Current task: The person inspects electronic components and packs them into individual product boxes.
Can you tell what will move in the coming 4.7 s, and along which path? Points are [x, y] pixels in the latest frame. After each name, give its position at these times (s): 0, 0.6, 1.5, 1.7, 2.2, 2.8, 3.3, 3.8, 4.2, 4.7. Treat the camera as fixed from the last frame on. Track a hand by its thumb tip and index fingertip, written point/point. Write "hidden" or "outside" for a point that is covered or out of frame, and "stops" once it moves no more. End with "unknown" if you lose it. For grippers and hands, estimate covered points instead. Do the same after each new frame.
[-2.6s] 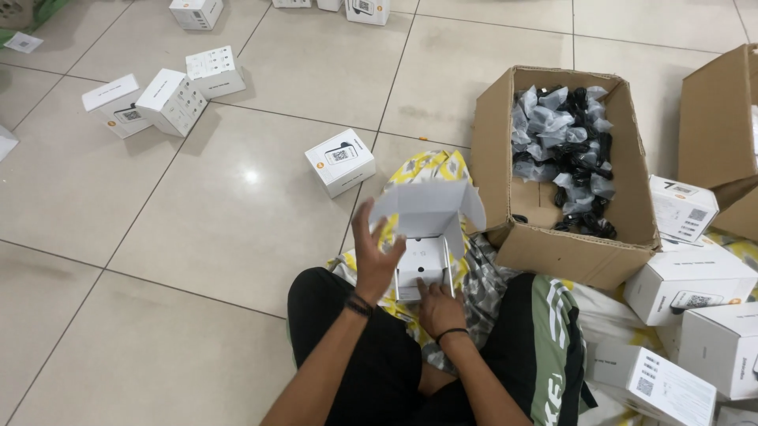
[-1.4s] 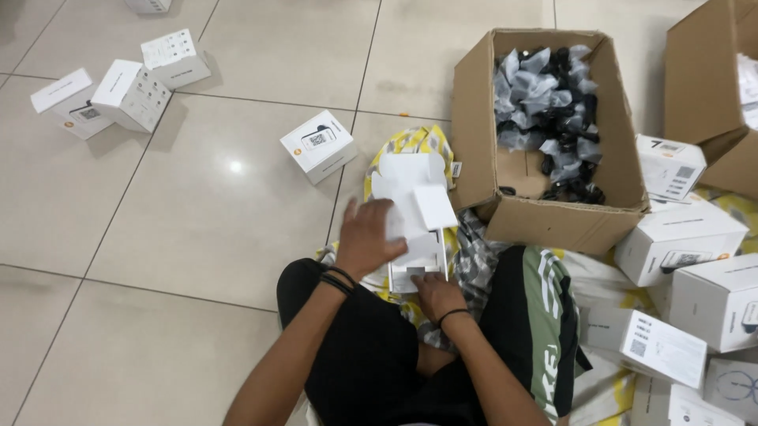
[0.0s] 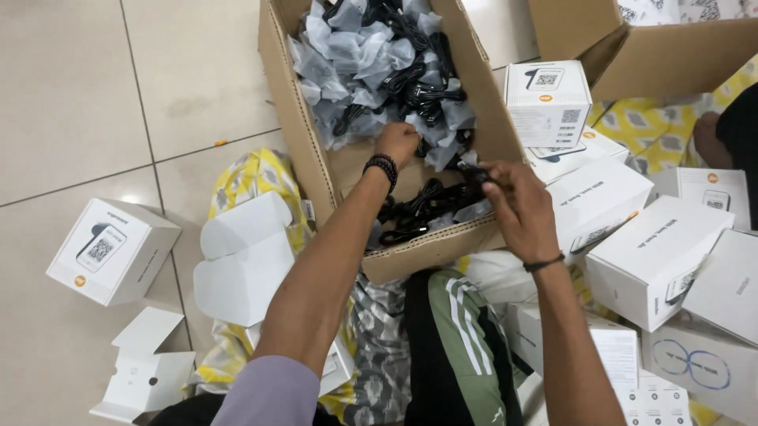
white product box: [290, 331] [290, 331] [290, 331] [289, 345] [300, 319] [289, 342] [273, 357] [273, 357] [281, 357] [287, 351]
white cardboard insert: [148, 373] [148, 373] [148, 373] [148, 373] [148, 373] [148, 373] [137, 371] [214, 395] [287, 357] [293, 351]
coiled black cable: [476, 178] [372, 258] [343, 303] [336, 284] [336, 284] [336, 284] [336, 284] hidden hidden hidden
plastic-wrapped power adapter: [417, 133] [294, 342] [296, 389] [305, 368] [304, 318] [299, 327] [303, 336] hidden hidden hidden
left hand: [414, 135]/[421, 141] [253, 377]/[260, 357] [254, 414]/[265, 409] [260, 395]/[257, 379] [280, 373]/[261, 338] [276, 402]/[253, 363] [134, 416]/[112, 413] outside [268, 417]/[244, 380] [277, 396]/[258, 377]
right hand: [488, 184]/[495, 175] [360, 302]/[358, 294] outside/[282, 405] [305, 375]/[314, 372] [304, 319]/[310, 320] [295, 346]/[296, 325] [153, 361]/[134, 325] outside/[235, 371] [305, 392]/[313, 343] [319, 383]/[325, 329]

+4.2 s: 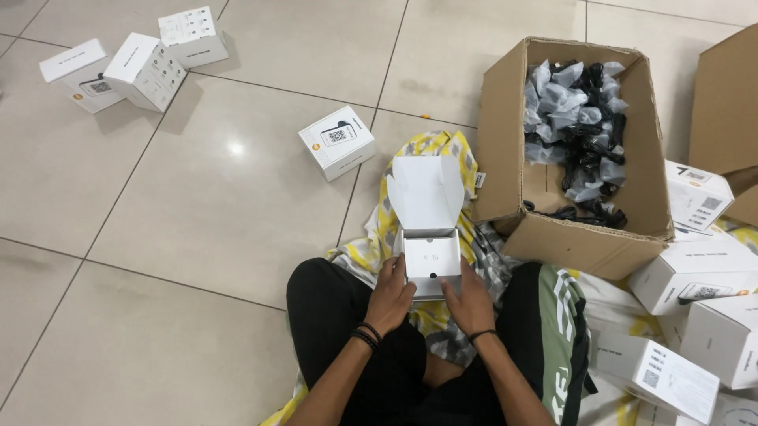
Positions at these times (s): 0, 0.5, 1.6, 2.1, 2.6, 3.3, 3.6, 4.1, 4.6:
white product box: [430, 254] [427, 257] [440, 256] [436, 259] [430, 262] [442, 261] [449, 259] [751, 356] [730, 357]
left hand: [410, 283]/[400, 254] [414, 279]/[409, 258] [400, 223]/[413, 220] [410, 239]/[413, 228] [410, 257]/[398, 248] [418, 250]/[419, 237] [436, 272]/[420, 249] [723, 386]/[751, 333] [608, 331]/[625, 302]
right hand: [443, 281]/[461, 254] [443, 289]/[465, 255] [490, 221]/[459, 221] [473, 238]/[457, 229] [465, 262]/[462, 252] [483, 258]/[474, 249] [477, 273]/[486, 251] outside [690, 356]/[730, 348]

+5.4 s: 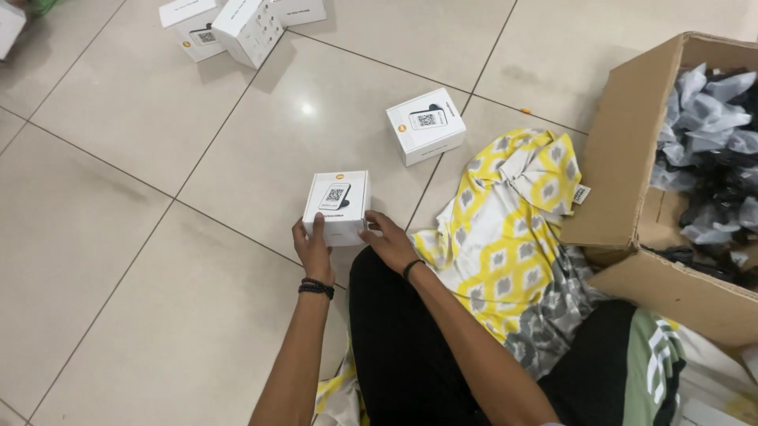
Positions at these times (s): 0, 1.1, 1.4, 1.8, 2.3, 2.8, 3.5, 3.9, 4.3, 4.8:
white product box: [338, 206] [494, 257] [471, 228] [495, 237] [505, 256] [493, 244] stops
white cardboard insert: hidden hidden hidden hidden [526, 281] [502, 255] [476, 218] [404, 217] [397, 214] [397, 214]
left hand: [318, 215]/[311, 216] [461, 241]/[448, 231] [452, 246]/[446, 249] [480, 268]/[437, 246] [516, 257]/[489, 218] [490, 267]/[494, 246] [467, 237]/[454, 197] [400, 224]/[392, 197] [581, 226]/[585, 215] [678, 240]/[683, 239]
right hand: [361, 231]/[366, 213] [537, 266]/[522, 257] [546, 266]/[551, 254] [486, 343]/[484, 310] [479, 307]/[484, 292] [478, 312]/[483, 297] [475, 308]/[483, 293] [529, 282]/[540, 266] [716, 252]/[720, 248] [750, 256]/[742, 252]

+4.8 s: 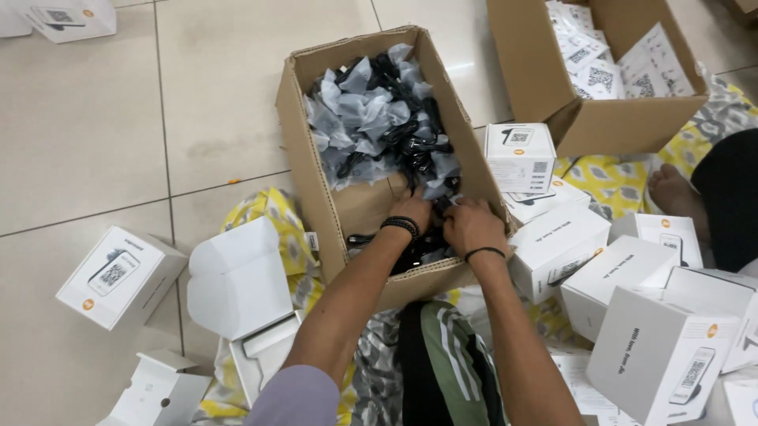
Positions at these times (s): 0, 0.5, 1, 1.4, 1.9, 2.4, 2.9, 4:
white product box: [267, 343] [267, 343] [267, 343] [267, 343] [267, 343] [267, 343] [267, 343] [278, 355]
coiled black cable: [448, 211] [441, 209] [328, 300] outside outside outside outside hidden
plastic-wrapped power adapter: [429, 192] [357, 272] outside outside outside outside outside [282, 355]
left hand: [421, 215]/[427, 209] [345, 300]/[339, 283] outside outside outside outside outside [259, 392]/[246, 353]
right hand: [454, 215]/[451, 210] [445, 233]/[451, 223] [357, 290]/[347, 268] outside outside outside outside [287, 342]/[288, 350]

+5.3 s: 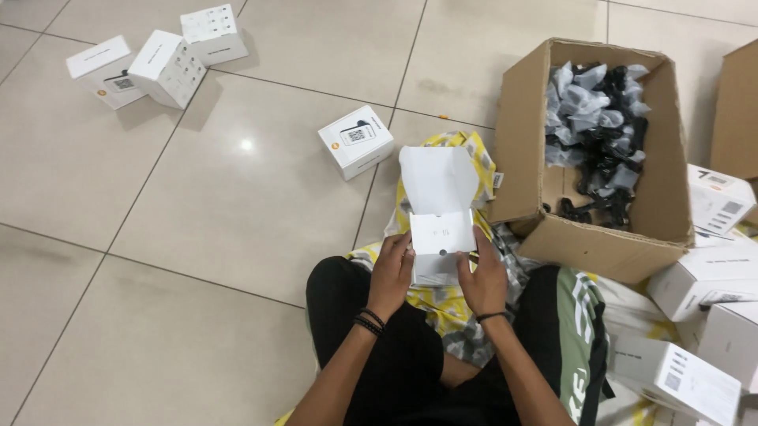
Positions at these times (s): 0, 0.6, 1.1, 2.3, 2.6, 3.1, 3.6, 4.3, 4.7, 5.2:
white product box: [441, 243] [445, 246] [444, 244] [438, 241] [438, 239] [445, 233] [455, 250] [445, 257] [460, 257] [454, 251]
left hand: [410, 251]/[407, 233] [420, 253]/[419, 239] [422, 259]/[417, 243] [454, 254]/[466, 227] [444, 249]/[446, 233] [393, 181]/[413, 184] [416, 217]/[423, 213] [427, 267]/[421, 246] [426, 253]/[415, 238] [429, 262]/[412, 243]
right hand: [460, 253]/[479, 227] [464, 265]/[476, 238] [469, 265]/[474, 244] [456, 277]/[467, 251] [459, 248]/[474, 233] [508, 179]/[477, 185] [493, 213]/[472, 212] [462, 263]/[469, 242] [503, 250]/[487, 237] [478, 261]/[483, 243]

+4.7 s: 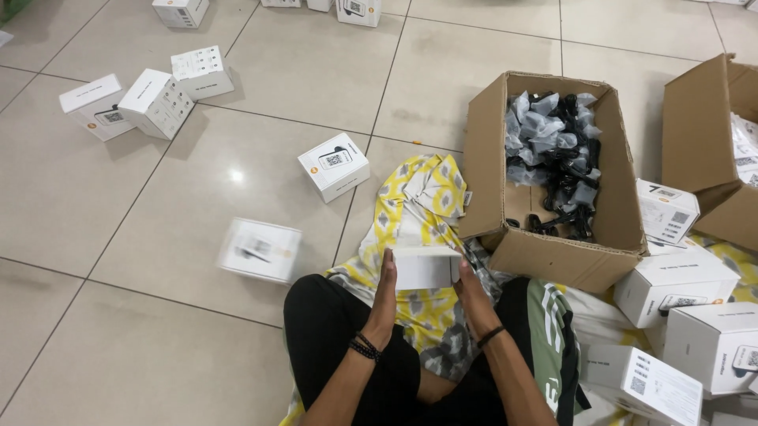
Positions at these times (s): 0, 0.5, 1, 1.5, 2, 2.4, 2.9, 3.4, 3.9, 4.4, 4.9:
white product box: [424, 269] [422, 265] [624, 287] outside outside hidden hidden hidden hidden hidden hidden
white product box: [261, 250] [261, 250] [261, 250] [261, 250] [261, 250] [298, 204] [332, 211] [410, 266] [391, 255] [392, 250] [411, 256]
left hand: [392, 266]/[385, 255] [400, 277]/[384, 260] [568, 327]/[557, 277] [727, 417]/[735, 387] [466, 271]/[470, 256] [288, 235]/[261, 227] [323, 234]/[313, 228] [385, 274]/[367, 269] [396, 281]/[394, 278] [407, 286]/[404, 288] [424, 282]/[438, 300]
right hand: [465, 262]/[454, 252] [446, 275]/[452, 258] [625, 328]/[651, 313] outside [553, 285]/[575, 265] [327, 227]/[340, 203] [361, 228]/[369, 214] [443, 269]/[439, 272] [453, 237]/[457, 227] [428, 317]/[430, 308] [428, 326]/[431, 318]

